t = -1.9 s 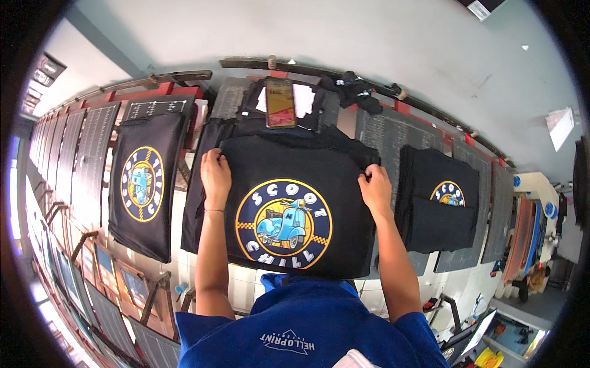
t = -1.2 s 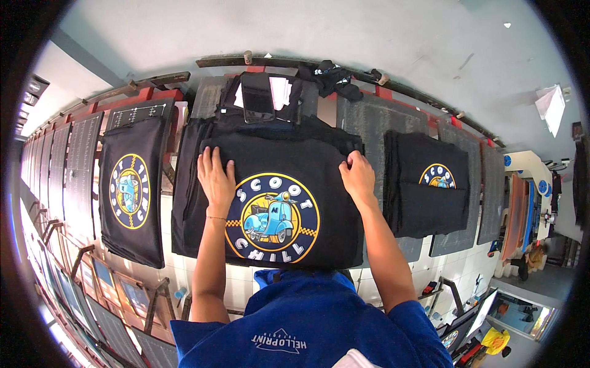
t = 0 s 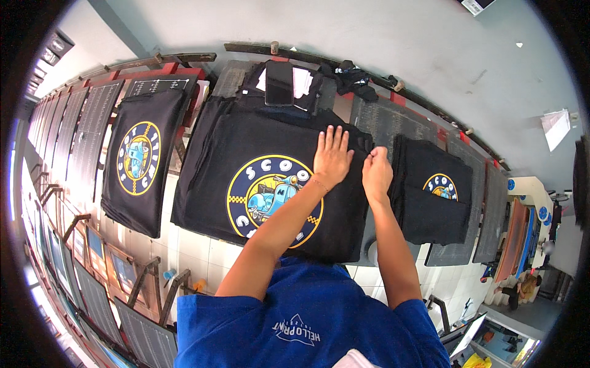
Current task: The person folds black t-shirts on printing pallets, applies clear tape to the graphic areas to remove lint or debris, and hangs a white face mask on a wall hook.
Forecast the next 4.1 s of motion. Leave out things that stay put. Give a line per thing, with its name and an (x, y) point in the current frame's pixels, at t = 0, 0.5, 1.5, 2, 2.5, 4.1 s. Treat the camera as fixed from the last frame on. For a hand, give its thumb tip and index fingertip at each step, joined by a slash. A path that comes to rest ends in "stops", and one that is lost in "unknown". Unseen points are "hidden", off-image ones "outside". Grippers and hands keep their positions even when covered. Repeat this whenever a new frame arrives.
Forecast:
white face mask: hidden hidden hidden outside outside (469, 334)
clear tape roll with green core: (373, 253) (386, 253) (392, 262) (392, 262) (392, 262) hidden
left hand: (352, 151)/(345, 131) (331, 224)/(326, 198) outside (464, 367)/(461, 364) outside unknown
right hand: (370, 156)/(375, 152) (379, 254)/(382, 253) (391, 292)/(391, 288) outside/(431, 363) outside (469, 339)/(467, 339)

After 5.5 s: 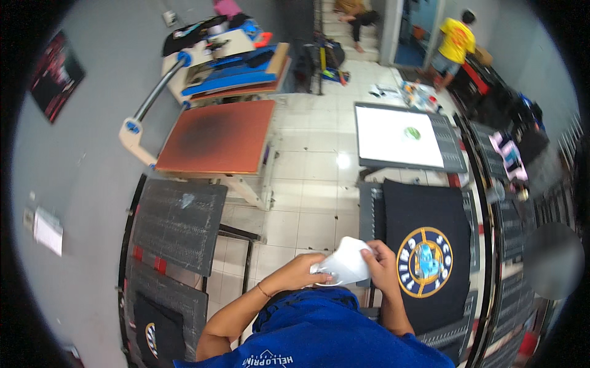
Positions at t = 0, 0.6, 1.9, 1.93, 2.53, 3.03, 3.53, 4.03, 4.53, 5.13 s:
white face mask: (344, 263) (312, 223) (314, 47) (311, 45) (252, 11) outside outside hidden hidden hidden
left hand: (323, 270)/(323, 269) (309, 220)/(306, 217) (300, 35)/(301, 36) (298, 35)/(300, 36) (272, 40)/(272, 43) (255, 43)/(253, 47) (260, 51)/(259, 56) (272, 36)/(271, 40) outside (401, 135)/(411, 137)
right hand: (362, 253)/(361, 251) (306, 224)/(305, 205) (310, 35)/(310, 36) (306, 33)/(307, 34) (242, 2)/(243, 4) outside outside (250, 36)/(249, 38) (339, 87)/(337, 92) (339, 142)/(338, 146)

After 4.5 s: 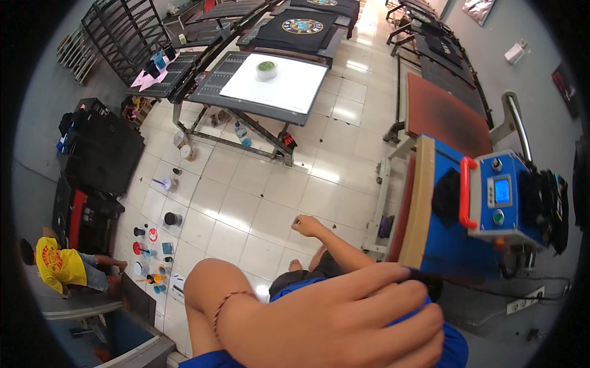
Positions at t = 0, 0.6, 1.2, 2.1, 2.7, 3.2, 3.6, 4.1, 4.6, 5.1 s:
folded black t-shirt bundle: (444, 48) (444, 48) (444, 48) (444, 48) (443, 43) (443, 47) (450, 26) (460, 28) (447, 45) (444, 40)
left hand: (423, 350)/(443, 325) (272, 87)/(269, 76) (264, 92)/(258, 93) (409, 25)/(410, 26) (423, 32)/(426, 31) (427, 38)/(428, 40) (442, 24)/(443, 27) (455, 28)/(458, 33) (424, 46)/(425, 47) (417, 42)/(417, 42)
right hand: (293, 228)/(296, 226) (333, 119)/(333, 124) (356, 76)/(356, 82) (426, 11)/(425, 10) (434, 62)/(437, 67) (434, 58)/(435, 65) (454, 44)/(455, 51) (470, 49)/(473, 57) (432, 71)/(433, 81) (422, 66)/(423, 74)

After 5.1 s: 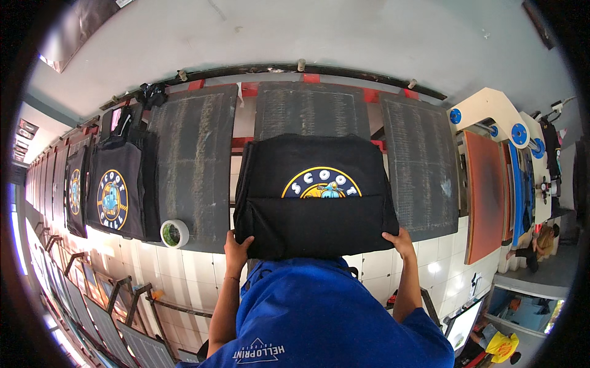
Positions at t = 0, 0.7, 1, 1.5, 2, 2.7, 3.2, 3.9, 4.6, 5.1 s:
clear tape roll with green core: (174, 234) (174, 234) (178, 230) (246, 214) (271, 217) (252, 216) (247, 211) (241, 207) (241, 209) (258, 233)
left hand: (252, 238)/(238, 232) (234, 191)/(218, 177) (193, 239)/(187, 234) (259, 250)/(249, 229) (269, 255)/(259, 223) (280, 254)/(266, 223) (280, 239)/(266, 218) (280, 232)/(264, 212) (279, 234)/(265, 211) (283, 253)/(269, 224)
right hand: (382, 235)/(385, 227) (359, 209)/(368, 196) (312, 214)/(315, 198) (255, 250)/(246, 176) (300, 179)/(266, 191) (287, 224)/(276, 194) (282, 227)/(279, 213) (278, 220)/(281, 209) (280, 212)/(280, 202) (286, 234)/(289, 225)

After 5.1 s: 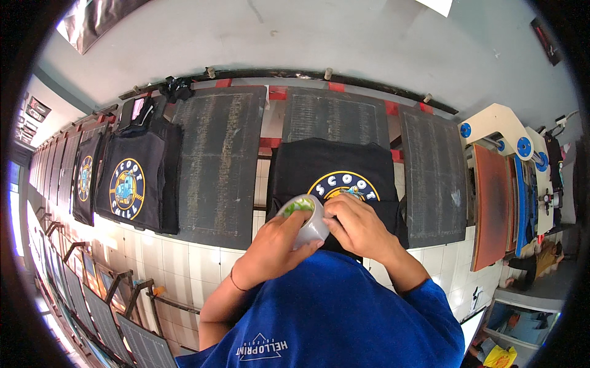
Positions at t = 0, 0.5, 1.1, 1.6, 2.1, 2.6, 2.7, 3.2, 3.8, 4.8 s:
clear tape roll with green core: (302, 221) (305, 231) (273, 313) (288, 233) (271, 276) (204, 183) (203, 189) (204, 194) stops
strip of clear tape: hidden (337, 232) (390, 341) (375, 293) (378, 308) (373, 203) (353, 166) (328, 156) (327, 156) (344, 157)
left hand: (321, 242)/(310, 215) (321, 250)/(321, 228) (317, 359)/(314, 356) (301, 271)/(315, 257) (296, 331)/(295, 320) (214, 188)/(212, 173) (214, 199)/(211, 182) (325, 179)/(322, 157) (315, 159)/(319, 149) (311, 155)/(321, 148)
right hand: (324, 225)/(329, 216) (344, 232)/(352, 222) (425, 348)/(436, 348) (412, 326)/(417, 323) (427, 328)/(445, 314) (362, 203)/(382, 185) (341, 173)/(356, 166) (324, 158)/(336, 154) (323, 157)/(337, 153) (343, 158)/(349, 151)

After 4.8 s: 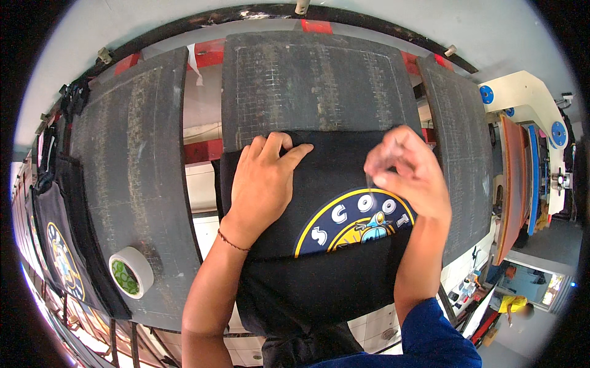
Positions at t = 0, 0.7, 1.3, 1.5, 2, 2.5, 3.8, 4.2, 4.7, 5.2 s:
strip of clear tape: (371, 179) (317, 168) (317, 156) (315, 155) (341, 161) (321, 154) (320, 165) (313, 159) (329, 164) (334, 153)
left hand: (287, 165)/(307, 147) (299, 176)/(309, 147) (300, 178)/(309, 148) (300, 178)/(307, 148) (302, 177)/(308, 147) (300, 176)/(308, 148) (302, 178)/(310, 146) (299, 178)/(308, 147) (309, 178)/(311, 147) (310, 180)/(312, 146)
right hand: (369, 182)/(380, 163) (319, 179)/(332, 161) (311, 162)/(330, 142) (312, 160)/(328, 142) (346, 160)/(365, 130) (316, 163)/(334, 138) (321, 157)/(339, 138) (313, 162)/(330, 144) (348, 148)/(354, 138) (330, 157)/(352, 137)

